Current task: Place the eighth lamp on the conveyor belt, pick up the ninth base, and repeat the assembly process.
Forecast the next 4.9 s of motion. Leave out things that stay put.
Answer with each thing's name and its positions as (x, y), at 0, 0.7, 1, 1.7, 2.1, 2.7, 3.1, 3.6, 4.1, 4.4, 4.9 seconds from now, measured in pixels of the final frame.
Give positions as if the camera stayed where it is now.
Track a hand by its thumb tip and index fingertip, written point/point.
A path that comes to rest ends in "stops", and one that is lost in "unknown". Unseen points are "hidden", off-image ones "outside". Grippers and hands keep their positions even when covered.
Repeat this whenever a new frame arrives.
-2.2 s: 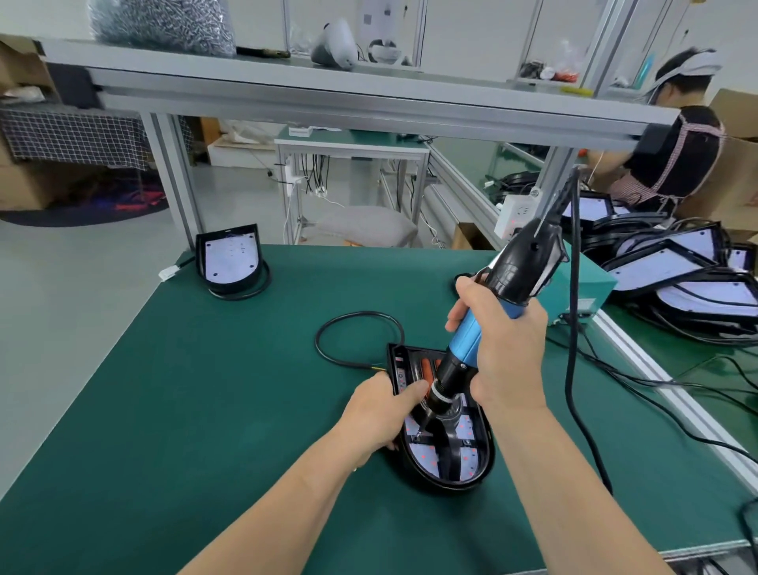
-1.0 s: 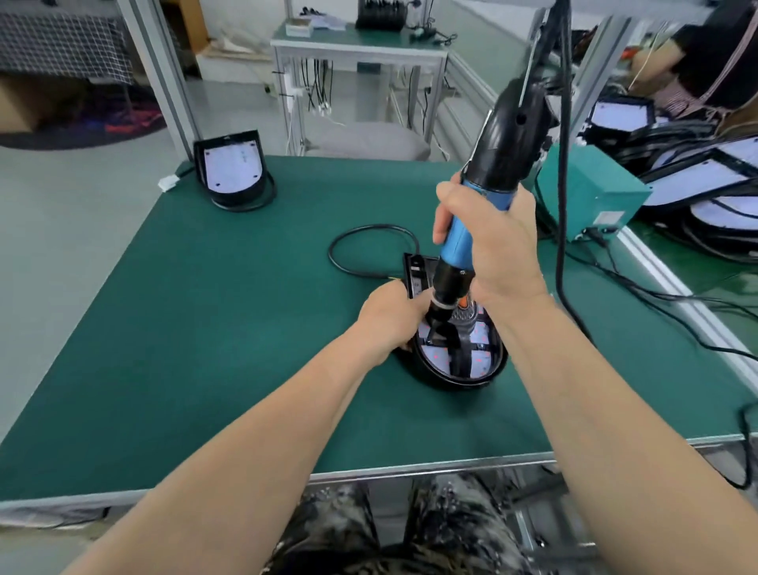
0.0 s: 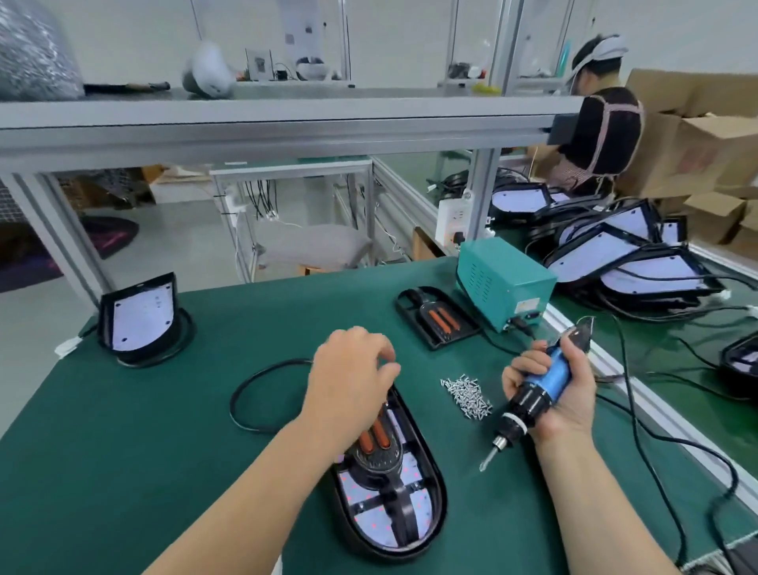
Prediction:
blue and black electric screwdriver: (546, 383) (546, 379) (550, 378) (554, 365) (538, 363) (517, 367) (491, 358) (475, 340) (469, 307) (456, 300) (415, 285)
small silver screw: hidden hidden (450, 377) (364, 423) (348, 444) (336, 453) (316, 443) (307, 429) (309, 411) (301, 411) (316, 403)
left hand: (394, 362)/(390, 355) (430, 367)/(438, 375) (431, 376)/(437, 380) (363, 431)/(362, 421) (358, 464)/(359, 444) (347, 468)/(344, 452) (315, 447)/(315, 440) (308, 437)/(306, 432) (302, 429)/(292, 410) (295, 427)/(292, 409) (360, 439)/(329, 431)
right hand: (557, 338)/(543, 348) (552, 336)/(539, 345) (557, 338)/(545, 347) (563, 319)/(552, 337) (568, 289)/(549, 314) (540, 295)/(527, 309) (510, 282)/(503, 307) (489, 271)/(478, 297) (480, 232)/(468, 260) (466, 223)/(453, 251) (405, 220)/(423, 233)

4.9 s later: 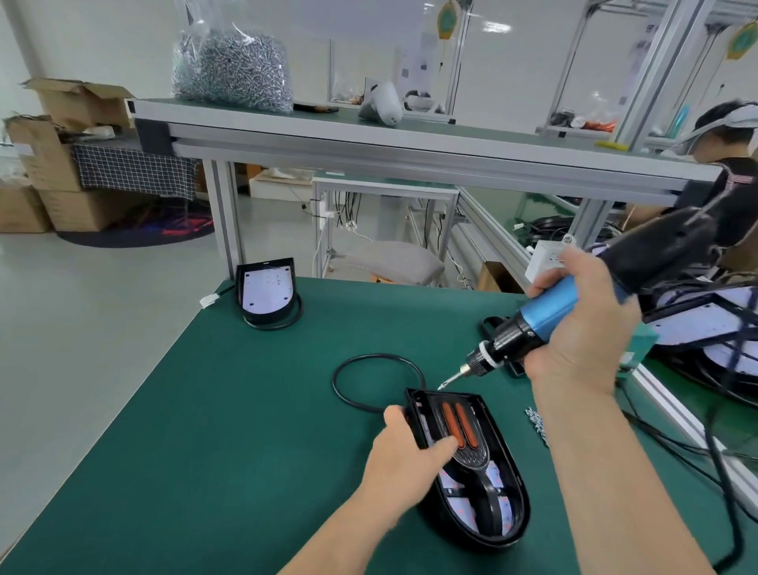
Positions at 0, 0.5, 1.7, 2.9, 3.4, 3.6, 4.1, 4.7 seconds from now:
blue and black electric screwdriver: (553, 306) (475, 300) (458, 313) (687, 462) (674, 475) (670, 477) (655, 474) (651, 481)
black lamp with orange strips and cable: (469, 465) (469, 465) (469, 465) (455, 479) stops
small silver screw: (442, 387) (415, 402) hidden hidden hidden hidden hidden hidden
left hand: (454, 434)/(423, 421) (436, 448)/(430, 401) (430, 452)/(426, 405) (436, 450)/(425, 410) (437, 450)/(425, 411) (436, 451)/(423, 410) (439, 451)/(422, 409) (448, 430)/(425, 436)
right hand: (557, 250)/(569, 264) (454, 265)/(464, 279) (420, 299)/(429, 313) (660, 394)/(668, 411) (641, 413)/(649, 424) (630, 418)/(642, 429) (622, 421)/(644, 450) (631, 438)/(664, 458)

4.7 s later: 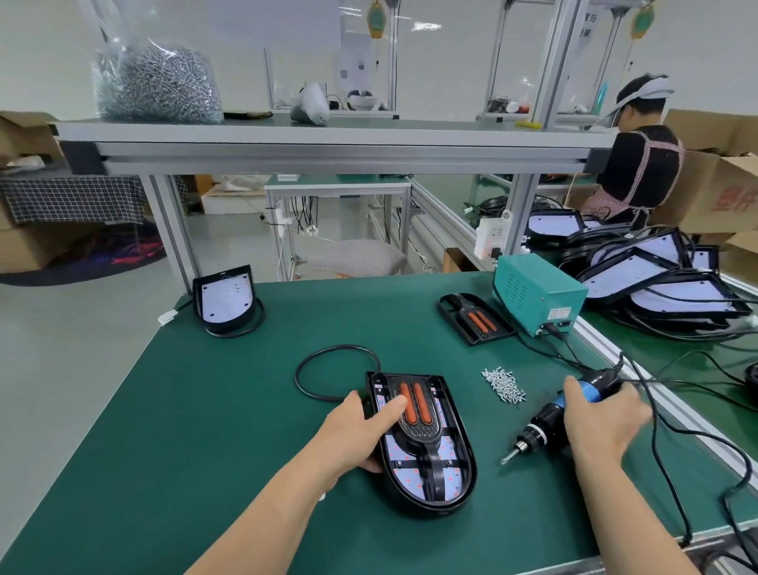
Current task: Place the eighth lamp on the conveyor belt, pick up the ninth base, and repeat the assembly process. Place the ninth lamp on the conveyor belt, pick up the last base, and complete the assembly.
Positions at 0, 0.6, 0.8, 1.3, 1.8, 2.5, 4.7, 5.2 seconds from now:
blue and black electric screwdriver: (571, 402) (589, 410) stops
black lamp with orange strips and cable: (422, 440) (422, 440) (422, 440) (411, 405) (405, 373) (424, 362) hidden hidden
left hand: (406, 396)/(390, 407) (345, 406)/(349, 392) (344, 401)/(355, 390) (358, 343)/(375, 343) (388, 342)/(399, 328) (400, 325)/(431, 345) unknown
right hand: (571, 379)/(601, 391) (532, 393)/(548, 375) (464, 411)/(470, 393) (448, 382)/(435, 359) (428, 349)/(395, 345) (423, 363)/(383, 350) unknown

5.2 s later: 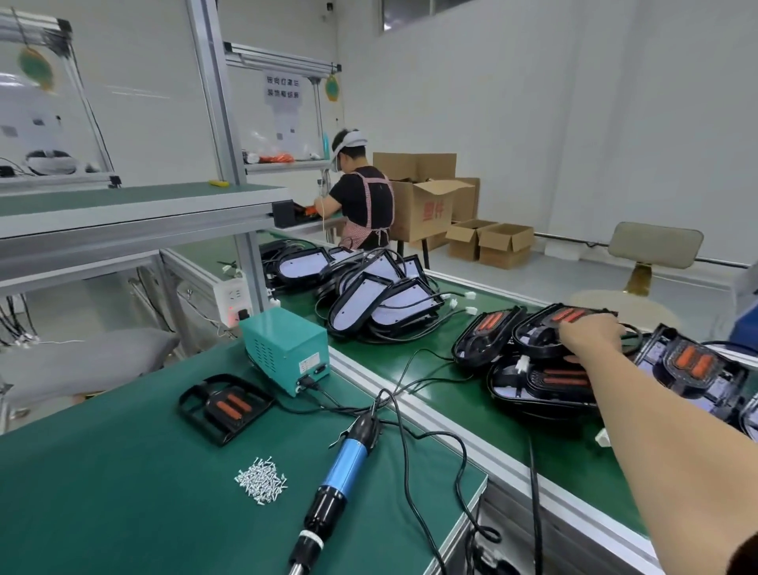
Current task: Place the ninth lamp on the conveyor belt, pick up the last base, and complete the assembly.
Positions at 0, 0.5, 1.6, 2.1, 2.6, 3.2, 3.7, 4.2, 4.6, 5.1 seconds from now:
black lamp cover with orange strips: (226, 407) (226, 407) (226, 407) (226, 407) (226, 407) (226, 407) (214, 406) (211, 402) (111, 419) outside

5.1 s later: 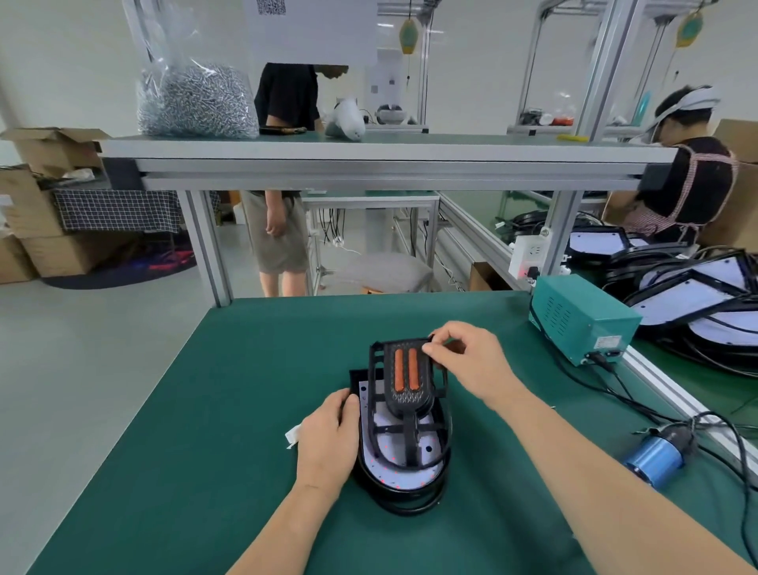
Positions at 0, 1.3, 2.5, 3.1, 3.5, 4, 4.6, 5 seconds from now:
blue and black electric screwdriver: (651, 462) (651, 462) (615, 423) (678, 440) (674, 435) (665, 435) (646, 400) (622, 389)
black lamp cover with orange strips: (409, 401) (398, 416) stops
small silver screw: hidden hidden hidden hidden (522, 410) (512, 415) (495, 424) (476, 422)
left hand: (350, 395)/(361, 406) (366, 408)/(359, 395) (425, 404)/(414, 371) (514, 401)/(520, 395) (509, 398)/(516, 402) (497, 412)/(510, 411) (498, 438)/(496, 425) (477, 431)/(476, 419)
right hand: (426, 348)/(435, 353) (443, 377)/(462, 354) (601, 390)/(611, 397) (697, 405)/(665, 405) (702, 398)/(660, 403) (683, 392)/(662, 404) (651, 356)/(659, 372) (627, 342)/(636, 357)

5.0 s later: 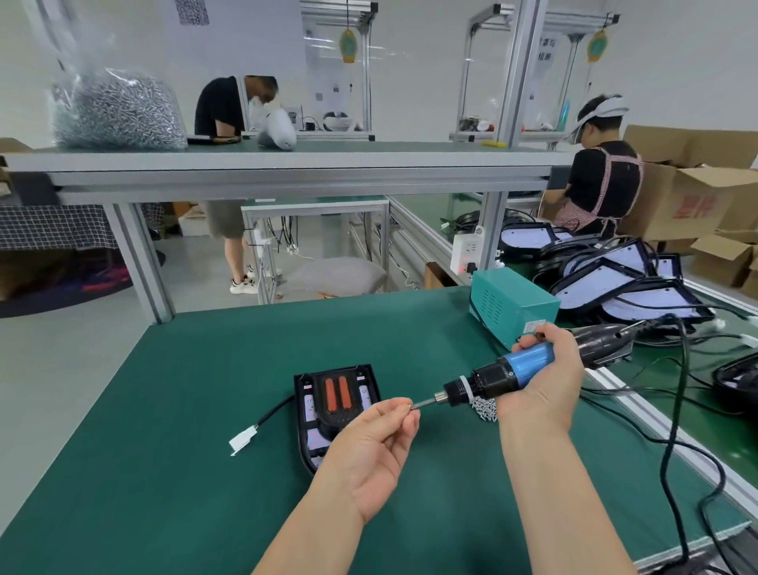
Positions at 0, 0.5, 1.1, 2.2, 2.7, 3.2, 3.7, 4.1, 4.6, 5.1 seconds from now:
blue and black electric screwdriver: (528, 363) (524, 361) (511, 364) (494, 344) (423, 284) (392, 288) (378, 287) (376, 287) (367, 291) (388, 278)
small silver screw: (411, 408) (405, 407) (398, 407) (384, 398) (369, 366) (364, 373) (362, 375) (362, 375) hidden hidden
left hand: (411, 415)/(412, 405) (404, 420)/(404, 409) (393, 413)/(395, 413) (367, 405)/(357, 365) (367, 396)/(351, 366) stops
right hand: (535, 323)/(542, 335) (531, 320)/(538, 332) (516, 325)/(523, 333) (499, 305)/(503, 314) (422, 247)/(435, 254) (384, 262)/(395, 268) (368, 263)/(379, 269) (364, 268)/(374, 273) (352, 285)/(359, 290) (376, 258)/(381, 267)

